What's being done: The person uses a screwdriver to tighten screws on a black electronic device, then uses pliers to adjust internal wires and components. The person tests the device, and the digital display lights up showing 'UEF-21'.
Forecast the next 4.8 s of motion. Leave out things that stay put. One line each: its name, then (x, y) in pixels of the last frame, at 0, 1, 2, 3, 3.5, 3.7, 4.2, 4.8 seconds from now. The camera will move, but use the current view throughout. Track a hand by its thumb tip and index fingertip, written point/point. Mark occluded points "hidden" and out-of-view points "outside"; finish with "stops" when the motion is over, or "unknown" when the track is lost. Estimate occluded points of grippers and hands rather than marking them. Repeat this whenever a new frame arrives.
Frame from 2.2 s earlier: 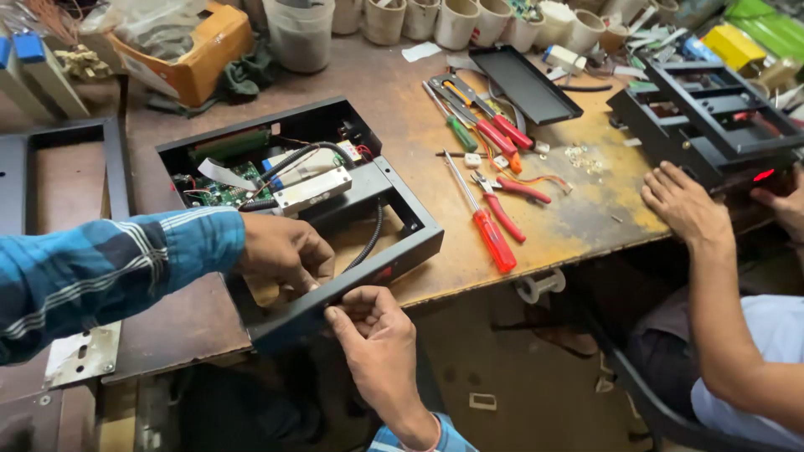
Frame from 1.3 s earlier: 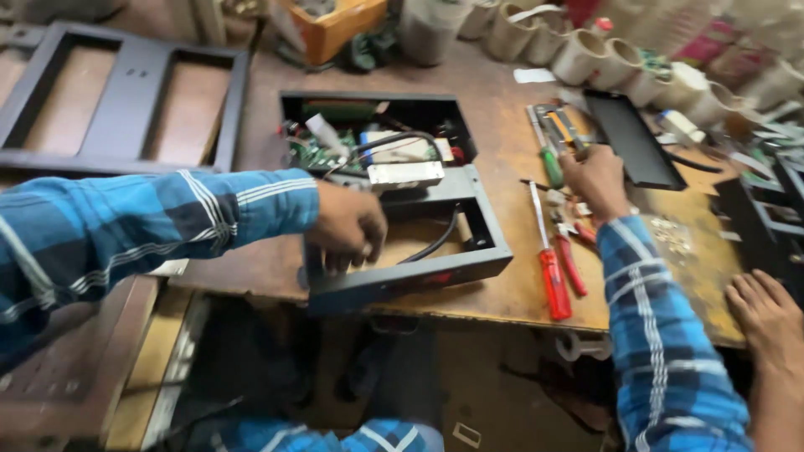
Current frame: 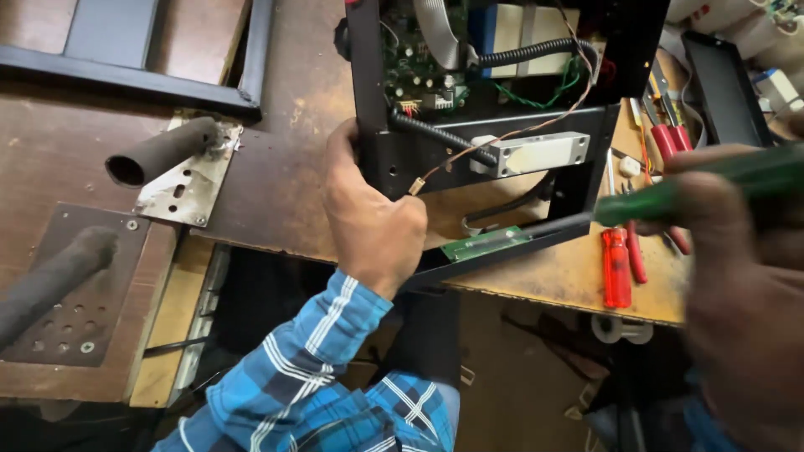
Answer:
black open electronic device chassis: (490, 132) (510, 112) (503, 120) (496, 104) (508, 92) (508, 98) (505, 102) (515, 97)
green-handled nut driver: hidden (565, 195) (536, 195) (470, 188) (487, 187) (471, 199) (477, 208) (486, 203)
left hand: (401, 189)/(371, 120) (422, 225)/(386, 133) (421, 222)/(382, 135) (423, 215)/(379, 138) (429, 213)/(383, 138) (428, 215)/(386, 141) (427, 218)/(387, 143) (431, 224)/(391, 145)

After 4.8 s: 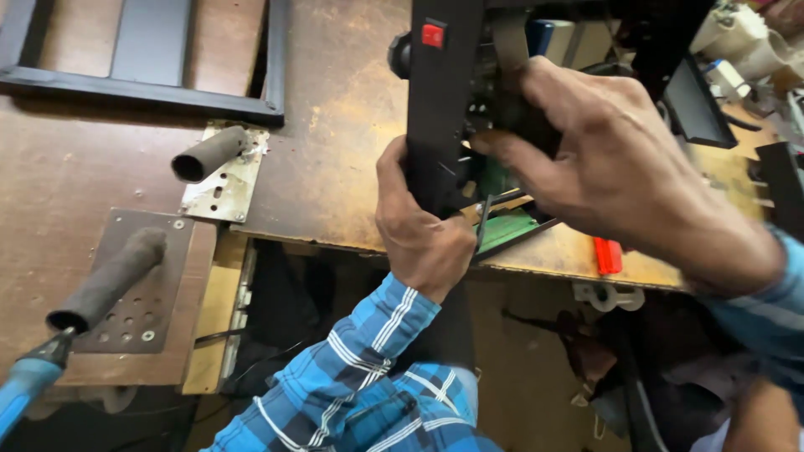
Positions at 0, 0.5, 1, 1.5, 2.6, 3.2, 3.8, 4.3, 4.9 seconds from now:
black open electronic device chassis: (509, 94) (505, 103) (506, 115) (499, 116) (468, 142) (461, 151) (468, 148) (458, 146) (458, 140)
green-handled nut driver: (495, 173) (502, 174) (535, 193) (526, 215) (701, 275) (693, 255) (685, 236) stops
left hand: (445, 205)/(411, 138) (446, 204)/(410, 140) (448, 210)/(417, 143) (449, 212)/(419, 148) (407, 180)/(379, 136) (390, 163)/(366, 128) (501, 251)/(494, 225) (487, 237)/(486, 214) (500, 247)/(497, 214)
right hand: (486, 147)/(505, 104) (496, 155)/(492, 109) (490, 152)/(509, 106) (475, 155)/(513, 121) (642, 197)/(631, 183) (557, 168)/(570, 144) (631, 214)/(640, 213) (633, 232)/(636, 232) (565, 196)/(576, 186)

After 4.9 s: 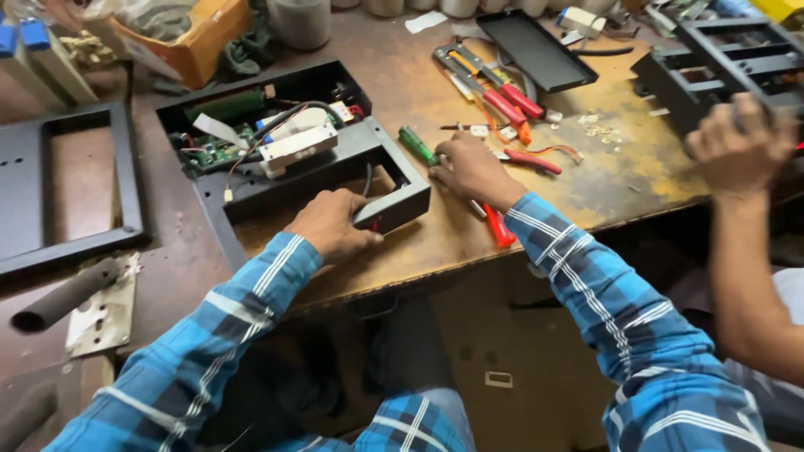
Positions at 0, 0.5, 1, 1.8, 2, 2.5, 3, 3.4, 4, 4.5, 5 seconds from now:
red-handled long screwdriver: (492, 222) (509, 192) (472, 311) (455, 314) (457, 315) (453, 318) (457, 310) (449, 321) (463, 305) (469, 301) (468, 310)
left hand: (381, 243)/(374, 215) (386, 239)/(381, 205) (390, 224)/(377, 205) (379, 220)/(371, 202) (384, 220)/(370, 201) (378, 222)/(371, 195) (378, 223)/(369, 197) (380, 219)/(368, 198) (378, 218)/(373, 196) (381, 219)/(377, 196) (355, 200)/(369, 203)
right hand: (436, 171)/(444, 157) (513, 209)/(528, 211) (473, 332)/(484, 294) (450, 334)/(463, 299) (452, 333)/(464, 299) (450, 334)/(460, 300) (459, 329)/(465, 300) (451, 340)/(458, 307) (480, 304)/(466, 303) (484, 307)/(481, 333) (466, 324)/(467, 322)

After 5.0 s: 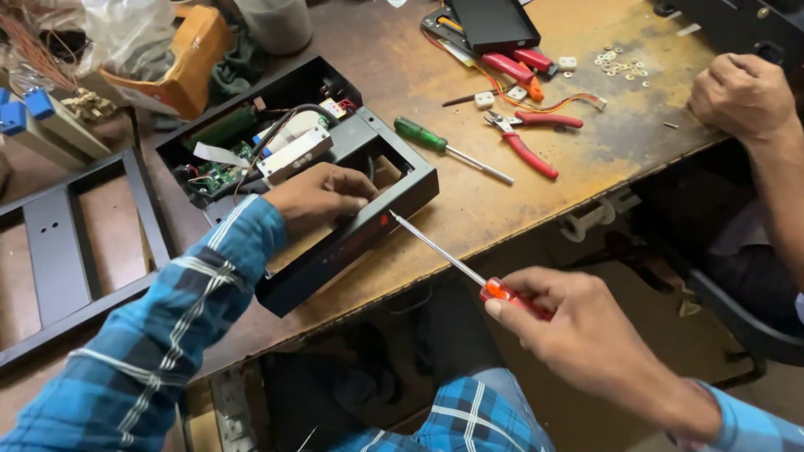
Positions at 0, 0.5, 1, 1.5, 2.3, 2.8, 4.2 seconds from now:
red-handled long screwdriver: (494, 291) (487, 310) (490, 308) (498, 300) (494, 298) (517, 301) (475, 309)
left hand: (360, 198)/(375, 197) (367, 214)/(384, 207) (366, 217)/(382, 211) (371, 210)/(378, 207) (367, 207)/(373, 204) (374, 209)/(380, 205) (365, 208)/(371, 203)
right hand: (494, 306)/(495, 302) (487, 310)/(487, 311) (493, 302)/(497, 333) (479, 307)/(493, 317) (463, 281)/(446, 293) (459, 251)/(475, 274) (413, 259)/(404, 259)

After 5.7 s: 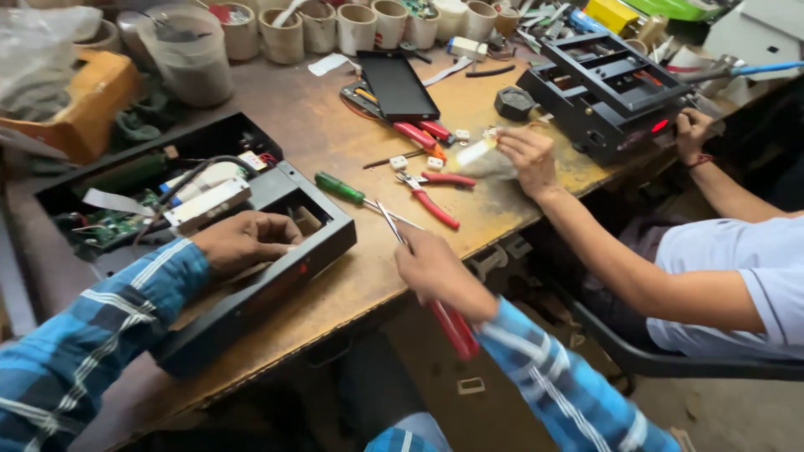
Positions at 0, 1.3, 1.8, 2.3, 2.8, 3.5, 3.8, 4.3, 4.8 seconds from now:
black open electronic device chassis: (207, 232) (220, 232) (212, 230) (221, 231) (206, 227) (214, 231) (213, 229) (223, 220) (229, 215)
red-handled long screwdriver: (433, 299) (368, 215) stops
white and yellow strip with orange wires: (475, 152) (475, 152) (475, 152) (475, 152) (475, 152) (475, 152) (475, 152) (480, 131) (279, 105)
left hand: (294, 254)/(299, 253) (310, 249)/(315, 253) (307, 246)/(312, 250) (306, 250)/(312, 255) (300, 249)/(307, 247) (296, 248)/(298, 260) (303, 247)/(288, 272) (273, 261)/(258, 275) (258, 313)/(241, 287)
right hand: (400, 246)/(389, 244) (481, 149)/(481, 135) (433, 124)/(434, 121) (365, 246)/(366, 245) (302, 273)/(312, 265) (408, 211)/(408, 211) (456, 157)/(464, 144) (507, 26)/(511, 29) (360, 186)/(349, 165)

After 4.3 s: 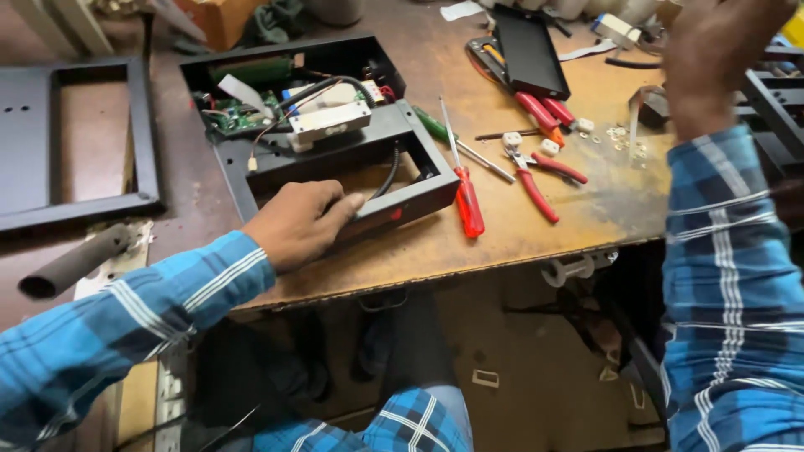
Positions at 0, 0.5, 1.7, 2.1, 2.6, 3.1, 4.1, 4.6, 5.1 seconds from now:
black open electronic device chassis: (320, 144) (327, 142) (333, 140) (340, 112) (338, 120) (335, 125) (334, 130) (344, 135) (343, 132)
white and yellow strip with orange wires: (633, 122) (395, 38) stops
left hand: (358, 201)/(338, 210) (329, 248)/(318, 218) (339, 228)/(330, 206) (316, 178)/(313, 152) (319, 188)/(326, 172) (383, 114)/(374, 137) (388, 123)/(360, 169) (353, 114)/(352, 156) (341, 230)/(325, 201)
right hand: (694, 2)/(698, 7) (458, 147)/(455, 121) (439, 174)/(447, 147) (448, 121)/(442, 111) (448, 134)/(451, 130) (443, 130)/(447, 128) (443, 132)/(444, 130) (447, 129)/(449, 129) (446, 139)/(445, 136)

